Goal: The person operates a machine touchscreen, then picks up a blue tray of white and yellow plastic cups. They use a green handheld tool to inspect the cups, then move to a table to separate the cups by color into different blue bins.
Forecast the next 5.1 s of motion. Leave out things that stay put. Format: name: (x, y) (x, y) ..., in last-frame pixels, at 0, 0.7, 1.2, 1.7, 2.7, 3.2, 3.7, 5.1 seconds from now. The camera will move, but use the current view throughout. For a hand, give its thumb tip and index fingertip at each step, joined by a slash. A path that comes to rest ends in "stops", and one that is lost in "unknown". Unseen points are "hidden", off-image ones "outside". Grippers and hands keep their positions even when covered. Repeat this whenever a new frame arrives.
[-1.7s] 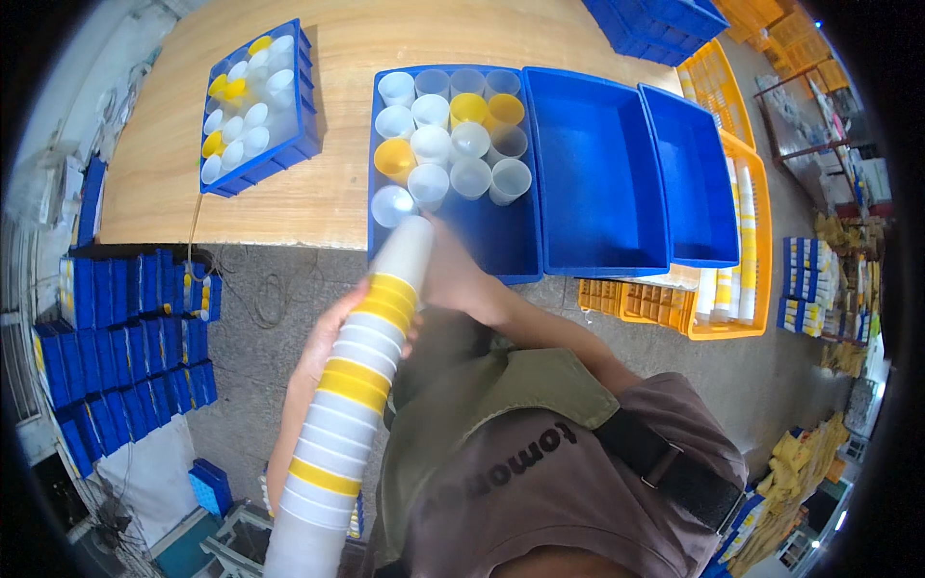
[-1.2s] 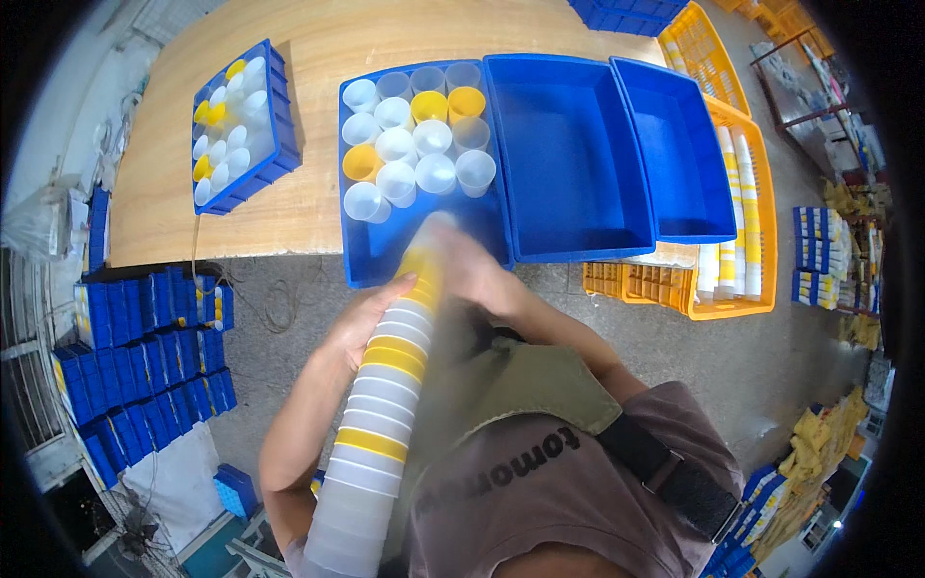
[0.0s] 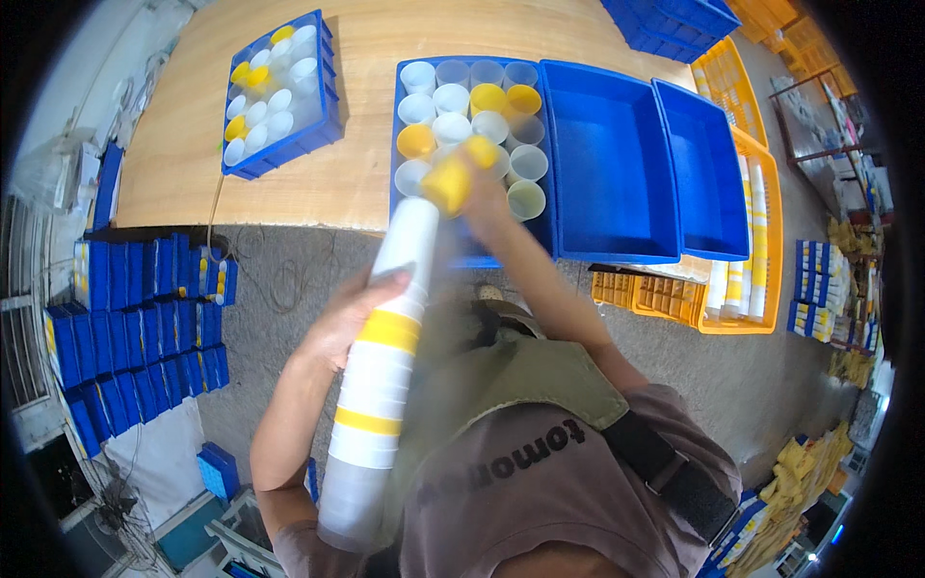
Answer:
stack of white and yellow cups: (376, 376) (385, 395) (389, 388) (359, 382) (366, 374) (326, 331) (532, 213) (567, 165)
yellow plastic cup: (474, 156) (449, 194) stops
yellow plastic cup: (445, 186) (410, 202) stops
translucent plastic cup: hidden (511, 206) (532, 234) stops
translucent plastic cup: hidden hidden hidden (524, 176) (494, 230) stops
translucent plastic cup: hidden hidden hidden (501, 209) (449, 231) stops
yellow plastic cup: hidden hidden hidden hidden (410, 267) (424, 224) (415, 227) (415, 227)
yellow plastic cup: hidden hidden hidden hidden hidden hidden (567, 125) (632, 105)
left hand: (391, 268)/(402, 274) (397, 292)/(437, 315) (412, 320)/(437, 327) (345, 299)/(401, 309) (375, 331)/(396, 321) (306, 266)/(360, 274) (545, 168)/(551, 186) (591, 123)/(571, 145)
right hand: (460, 157)/(447, 161) (480, 254)/(474, 217) (452, 302)/(426, 280) (495, 217)/(538, 156) (417, 313)/(386, 281) (423, 252)/(423, 203) (579, 125)/(555, 133) (566, 100)/(543, 113)

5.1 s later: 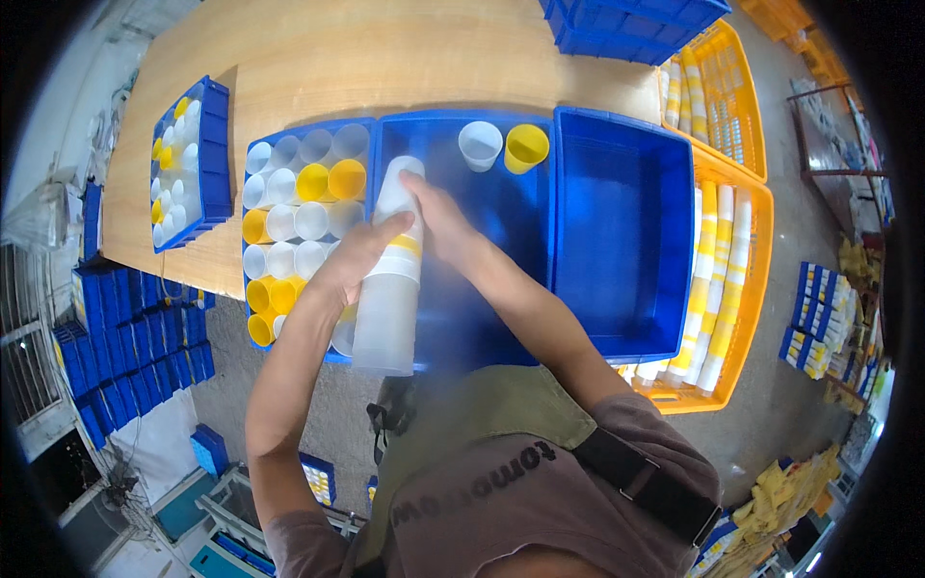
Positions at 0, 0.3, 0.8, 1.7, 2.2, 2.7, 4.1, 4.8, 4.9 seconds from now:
stack of white and yellow cups: (393, 263) (394, 291) (415, 317) (477, 462) (401, 364) (408, 50) (388, 108) (304, 231) (287, 252)
blue tray full of cups: (306, 236) (306, 236) (306, 236) (306, 236) (306, 236) (309, 244) (236, 202) (156, 167) (156, 167)
white plastic cup: (256, 262) (256, 262) (256, 262) (256, 262) (256, 262) (256, 262) (173, 220) hidden hidden
pale greenish plastic cup: (347, 302) (347, 302) (347, 302) (347, 302) (347, 302) (347, 302) (257, 276) (163, 174) (163, 174)
yellow plastic cup: (313, 300) (313, 300) (313, 300) (313, 300) (313, 300) hidden (220, 267) (146, 188) (146, 188)
yellow plastic cup: (283, 295) (283, 295) (283, 295) (283, 295) (283, 295) (283, 295) (191, 261) (132, 202) (132, 202)
yellow plastic cup: (259, 295) (259, 295) (259, 295) (259, 295) (259, 295) (259, 295) (164, 259) (120, 216) (120, 216)
translucent plastic cup: (349, 342) (349, 342) (349, 342) (349, 342) (349, 342) hidden (256, 325) (167, 203) (167, 203)
translucent plastic cup: (315, 338) (315, 338) (315, 338) (315, 338) (315, 338) hidden (222, 312) (149, 217) (149, 217)
translucent plastic cup: (287, 331) (287, 331) (287, 331) (287, 331) (287, 331) (287, 331) (196, 298) (134, 229) (134, 229)
yellow plastic cup: (260, 329) (260, 329) (260, 329) (260, 329) (260, 329) (260, 329) (173, 293) (123, 240) (123, 240)
left hand: (411, 215)/(409, 230) (400, 251)/(420, 265) (422, 378)/(422, 305) (454, 489)/(470, 392) (428, 425)/(368, 327) (359, 291)/(315, 266) (220, 302)/(230, 287) (218, 248)/(230, 236) (265, 237)/(274, 219)
right hand: (405, 172)/(385, 188) (415, 167)/(403, 178) (437, 248)/(442, 201) (534, 551)/(555, 469) (388, 406)/(389, 243) (411, 83)/(431, 20) (383, 138)/(403, 68) (294, 264)/(321, 234) (285, 283)/(309, 253)

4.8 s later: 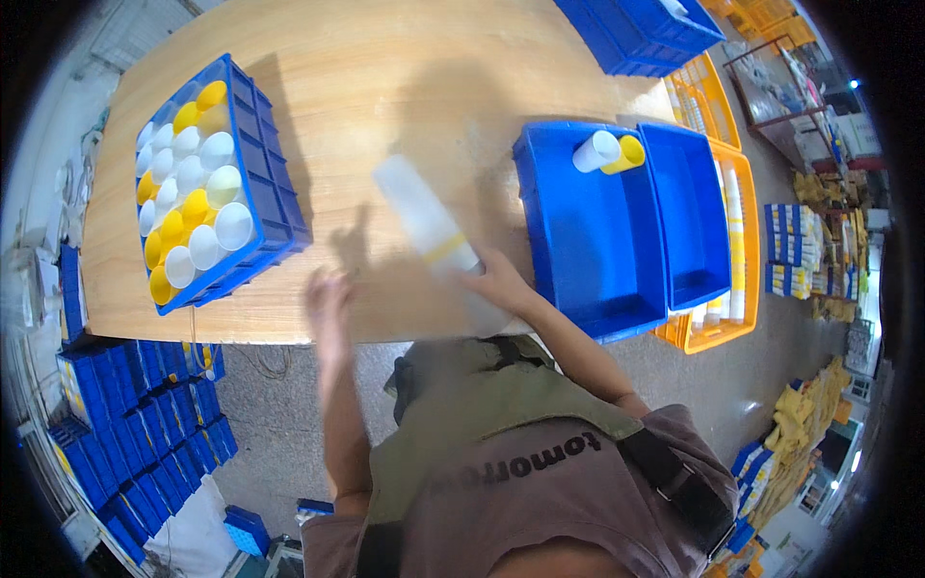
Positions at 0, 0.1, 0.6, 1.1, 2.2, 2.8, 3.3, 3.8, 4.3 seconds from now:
stack of white and yellow cups: (441, 243) (433, 266) (504, 198) (570, 234) (548, 242) (501, 250) (572, 285) (581, 363) (488, 339)
short stack of translucent cups: hidden hidden (670, 206) (682, 231) stops
white plastic cup: hidden hidden hidden (625, 234) (569, 144) stops
white plastic cup: hidden hidden hidden hidden (604, 230) (546, 154) stops
yellow plastic cup: hidden hidden hidden hidden hidden (530, 235) (585, 266) hidden hidden
left hand: (325, 277)/(319, 266) (408, 251)/(396, 235) (500, 175)/(501, 177) (559, 214)/(560, 212) (501, 236)/(509, 228) (482, 239)/(490, 229) (552, 316)/(552, 271) (578, 391)/(551, 361) (451, 391)/(415, 385)
right hand: (445, 278)/(452, 246) (450, 297)/(451, 266) (656, 226)/(680, 219) (591, 266)/(591, 245) (579, 258)/(576, 235) (544, 269)/(542, 251) (591, 317)/(578, 289) (594, 340)/(578, 334) (495, 365)/(460, 319)

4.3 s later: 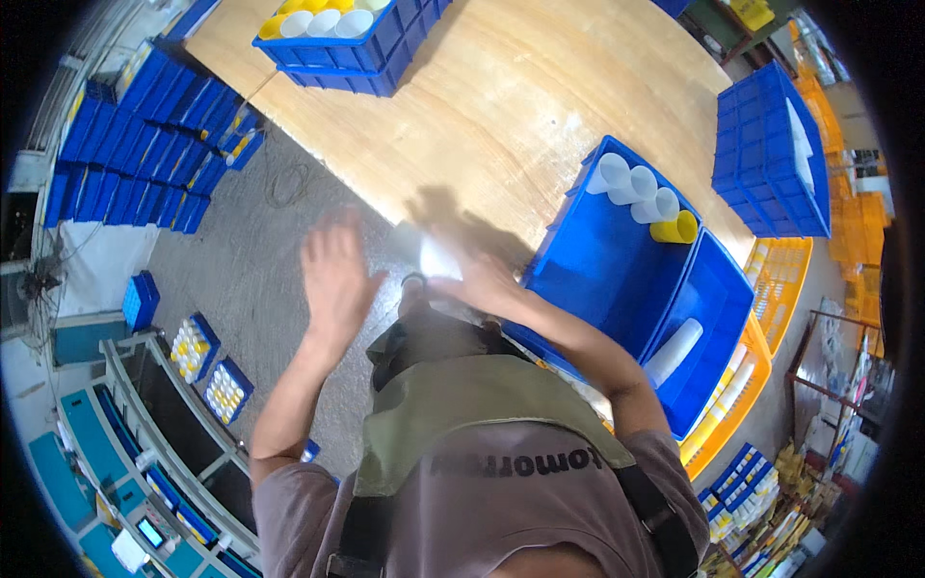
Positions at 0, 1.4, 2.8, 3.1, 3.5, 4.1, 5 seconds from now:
stack of white and yellow cups: (442, 260) (420, 210) (456, 163) (393, 225) (374, 287) (478, 285) (371, 159)
yellow plastic cup: hidden hidden hidden hidden (392, 287) (660, 244) (667, 249)
left hand: (375, 267)/(355, 222) (400, 262)/(426, 220) (382, 249)/(375, 218) (383, 224)/(407, 177) (330, 320)/(407, 286) (508, 268)/(505, 265) (369, 267)/(369, 264)
right hand: (428, 286)/(436, 224) (439, 176)/(446, 161) (432, 194)/(475, 162) (410, 212)/(431, 189) (355, 334)/(373, 308) (643, 253)/(654, 245) (392, 197)/(417, 158)

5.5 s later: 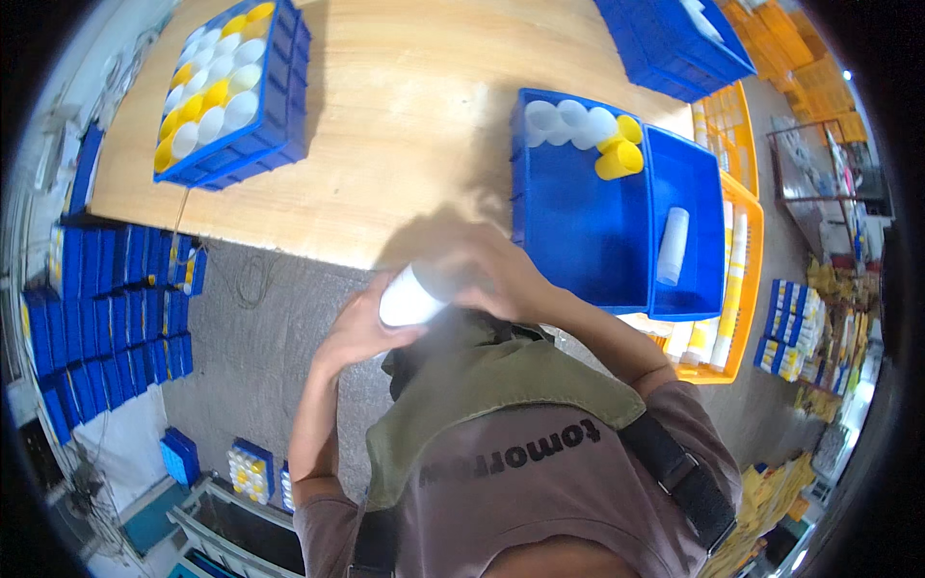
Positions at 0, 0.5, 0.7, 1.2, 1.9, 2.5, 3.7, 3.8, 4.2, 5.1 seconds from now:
stack of white and yellow cups: (416, 293) (520, 333) (471, 339) (454, 339) (378, 223) (436, 339) (355, 222) (342, 227) (332, 250) (506, 326)
white plastic cup: hidden (541, 326) (575, 206) (593, 155) stops
left hand: (423, 337)/(403, 269) (508, 379)/(516, 313) (496, 335)/(481, 297) (448, 308)/(451, 288) (382, 319)/(364, 312) (453, 348)/(452, 301) (344, 329)/(352, 324) (367, 333)/(373, 329) (362, 317)/(331, 299) (501, 361)/(492, 301)
right hand: (446, 305)/(437, 268) (545, 374)/(542, 354) (581, 237)/(586, 228) (481, 318)/(443, 280) (369, 243)/(361, 199) (472, 360)/(457, 332) (366, 244)/(349, 192) (350, 245)/(331, 198) (357, 266)/(342, 235) (552, 330)/(544, 311)

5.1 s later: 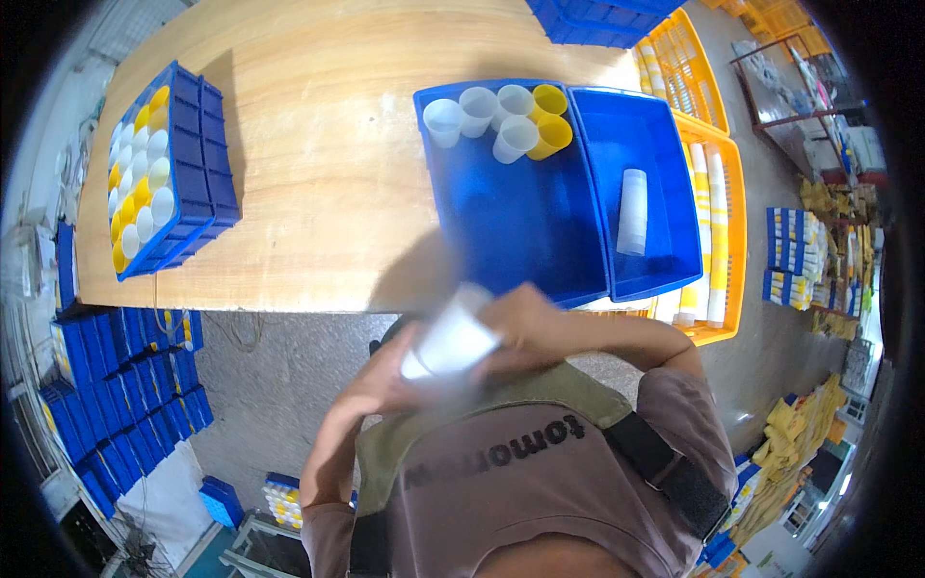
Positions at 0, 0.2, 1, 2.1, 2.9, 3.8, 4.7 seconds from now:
stack of white and yellow cups: (441, 351) (400, 262) hidden hidden hidden hidden hidden
short stack of translucent cups: (632, 212) (632, 212) (592, 207) (450, 247) hidden hidden hidden
long stack of yellow and white cups: hidden hidden hidden hidden hidden (708, 229) (303, 410)
white plastic cup: (465, 318) (484, 165) (488, 139) stops
white plastic cup: hidden (402, 262) (456, 156) stops
translucent plastic cup: hidden hidden hidden (477, 201) (495, 175) stops
left hand: (442, 386)/(428, 325) (435, 287)/(408, 236) (555, 266)/(567, 205) (405, 260)/(425, 230) (441, 183)/(431, 152) (552, 254)/(545, 243) (283, 236)/(331, 224)
right hand: (484, 350)/(478, 329) (482, 195)/(484, 180) (608, 190)/(591, 185) (494, 194)/(468, 191) (604, 268)/(583, 257) (691, 299)/(707, 295) (545, 401)/(483, 359)

